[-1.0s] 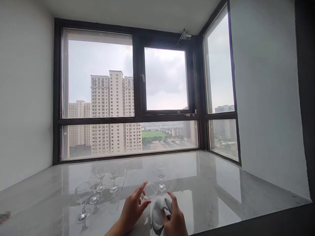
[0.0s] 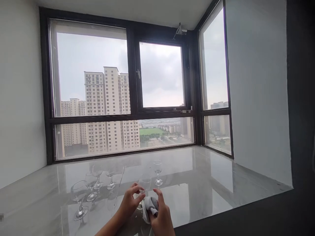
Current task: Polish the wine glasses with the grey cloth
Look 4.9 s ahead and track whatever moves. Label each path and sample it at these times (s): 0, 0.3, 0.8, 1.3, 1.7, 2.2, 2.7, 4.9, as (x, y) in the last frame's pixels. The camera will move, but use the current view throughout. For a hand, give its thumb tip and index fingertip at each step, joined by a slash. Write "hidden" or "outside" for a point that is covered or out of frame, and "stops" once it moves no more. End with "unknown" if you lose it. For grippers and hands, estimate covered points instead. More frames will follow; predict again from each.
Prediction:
grey cloth: (150, 206) (154, 209) (169, 203) (173, 201) (172, 200) (173, 200) (173, 201) hidden
clear wine glass: (144, 189) (135, 187) (142, 191) (156, 183) (156, 180) (155, 177) (156, 177) (156, 173)
clear wine glass: (110, 176) (110, 176) (110, 176) (110, 176) (110, 176) (110, 176) (110, 176) (163, 179)
left hand: (145, 193)/(145, 192) (142, 189)/(142, 190) (151, 198)/(149, 197) (161, 189)/(160, 189) unknown
right hand: (151, 207)/(153, 189) (156, 206)/(157, 189) (179, 206)/(174, 188) (183, 204)/(180, 188) stops

